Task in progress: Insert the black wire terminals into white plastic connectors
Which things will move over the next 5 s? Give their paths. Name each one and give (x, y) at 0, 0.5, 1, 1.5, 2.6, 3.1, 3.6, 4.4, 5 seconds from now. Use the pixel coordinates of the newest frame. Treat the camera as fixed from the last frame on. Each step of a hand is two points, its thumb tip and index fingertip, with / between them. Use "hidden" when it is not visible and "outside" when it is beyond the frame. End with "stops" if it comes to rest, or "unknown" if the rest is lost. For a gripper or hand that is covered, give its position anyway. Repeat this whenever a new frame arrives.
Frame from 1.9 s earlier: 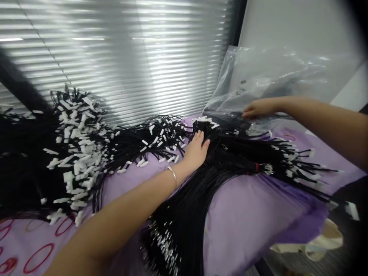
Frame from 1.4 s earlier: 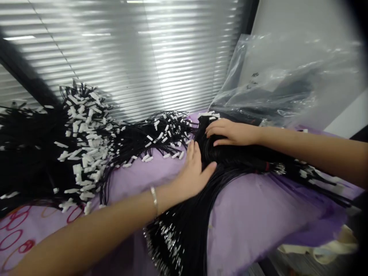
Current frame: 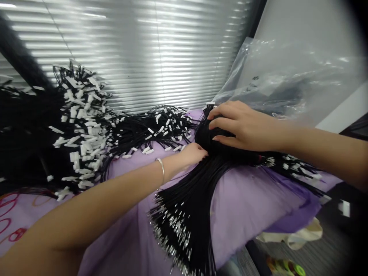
black wire harness with white connector: hidden (177, 140) (184, 134) (111, 86) hidden hidden hidden (162, 186) (162, 186)
black wire with metal terminal: hidden (184, 160) (184, 160) (184, 160) (176, 164) (171, 165) (177, 167) (172, 182) (171, 181)
left hand: (208, 155)/(209, 159) (175, 139)/(177, 141) (182, 135)/(185, 135) (129, 106)/(130, 98) unknown
right hand: (215, 138)/(210, 131) (206, 157)/(209, 158) (193, 174)/(192, 177) (193, 175)/(191, 177) (180, 168)/(179, 170) (173, 166)/(173, 166) (180, 167)/(179, 169) (174, 183)/(172, 187) (173, 182)/(172, 185)

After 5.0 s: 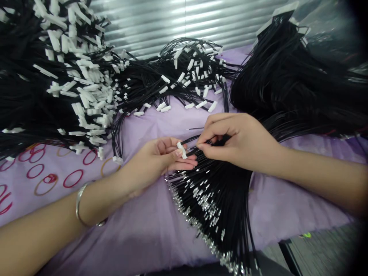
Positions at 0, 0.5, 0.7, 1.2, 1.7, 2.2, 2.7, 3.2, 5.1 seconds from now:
black wire with metal terminal: (197, 146) (194, 148) (194, 147) (190, 151) hidden hidden hidden hidden hidden
black wire with metal terminal: (198, 128) (198, 128) (198, 128) (198, 128) (202, 128) (207, 130) (200, 147) (198, 148) hidden
right hand: (198, 147)/(197, 150) (195, 150)/(194, 153) (195, 148)/(193, 151) (193, 149)/(192, 153) (206, 129)/(208, 128) (211, 131)/(211, 136) (205, 147)/(210, 158) (205, 149)/(207, 155) (205, 159)/(201, 168)

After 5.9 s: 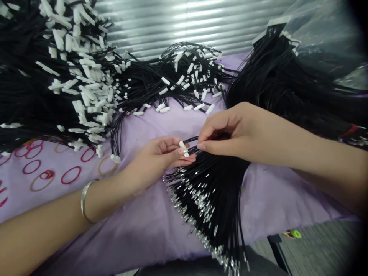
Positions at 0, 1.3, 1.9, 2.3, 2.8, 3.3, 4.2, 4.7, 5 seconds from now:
right hand: (201, 146)/(199, 152) (201, 148)/(201, 153) (198, 150)/(199, 156) (195, 149)/(197, 153) (198, 149)/(201, 153) (195, 152)/(200, 156) (200, 146)/(198, 152) (200, 150)/(198, 158) (201, 150)/(201, 158)

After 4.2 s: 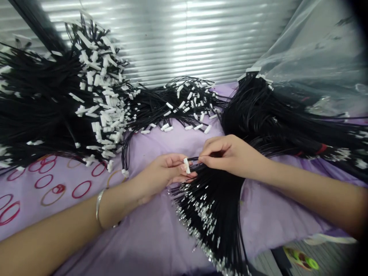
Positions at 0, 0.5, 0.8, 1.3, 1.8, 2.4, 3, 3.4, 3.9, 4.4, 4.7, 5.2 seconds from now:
black wire harness with white connector: (187, 166) (188, 166) (188, 166) (188, 166) (189, 166) (189, 163) (179, 149) (181, 151) (179, 149) (183, 155) stops
black wire with metal terminal: hidden hidden hidden hidden hidden hidden hidden (196, 176) (203, 184) (200, 170) stops
left hand: (195, 167)/(192, 164) (197, 167)/(194, 167) (197, 168)/(195, 167) (198, 169)/(196, 167) (195, 169)/(196, 166) (195, 166)/(195, 164) (185, 149)/(182, 149) (186, 152)/(185, 151) (185, 151)/(184, 150) (189, 156)/(190, 154) stops
right hand: (201, 161)/(200, 166) (202, 165)/(200, 172) (202, 165)/(203, 172) (202, 166)/(206, 174) (201, 163)/(206, 172) (197, 161)/(199, 163) (196, 175)/(195, 179) (200, 180)/(198, 183) (203, 184)/(205, 188) (201, 170)/(197, 173) (202, 170)/(200, 173) (202, 171)/(202, 175)

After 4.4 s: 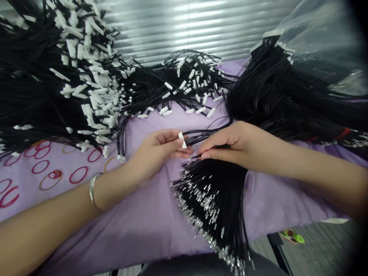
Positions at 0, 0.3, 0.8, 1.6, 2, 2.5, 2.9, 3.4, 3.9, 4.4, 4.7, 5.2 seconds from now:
black wire harness with white connector: (182, 140) (182, 141) (183, 142) (189, 153) stops
black wire with metal terminal: (200, 156) (200, 157) (200, 158) (203, 147) (201, 144) (200, 146) (199, 148) (199, 147) (199, 151) (198, 151) (199, 151) (200, 155)
left hand: (189, 141)/(190, 139) (188, 142)/(189, 141) (188, 144)/(188, 141) (197, 156)/(198, 154) (197, 155)/(199, 153) (196, 153)/(195, 152) (196, 154)/(196, 153) (196, 154)/(196, 153) (195, 154)/(196, 154) (196, 156)/(196, 155) stops
right hand: (201, 156)/(197, 160) (202, 157)/(201, 160) (203, 157)/(202, 161) (207, 148)/(208, 153) (205, 144)/(205, 149) (203, 149)/(205, 154) (204, 150)/(204, 153) (203, 150)/(203, 152) (203, 152)/(205, 156) (204, 151)/(203, 153) (204, 151)/(205, 156) (207, 156)/(208, 160)

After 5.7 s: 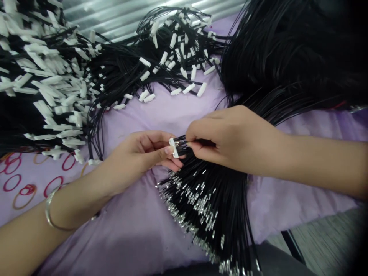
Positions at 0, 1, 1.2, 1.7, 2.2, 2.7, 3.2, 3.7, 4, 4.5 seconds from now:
black wire with metal terminal: (186, 143) (184, 142) (183, 138) (186, 141) (184, 145) (185, 143) (182, 135) (184, 142) stops
right hand: (193, 143)/(194, 145) (186, 141)/(189, 148) (184, 139)/(190, 148) (191, 141)/(191, 150) (188, 142)/(190, 152) (187, 142)/(192, 144) (190, 134)/(182, 139) (188, 138)/(194, 134) (189, 138)/(196, 135) (187, 143)/(191, 139)

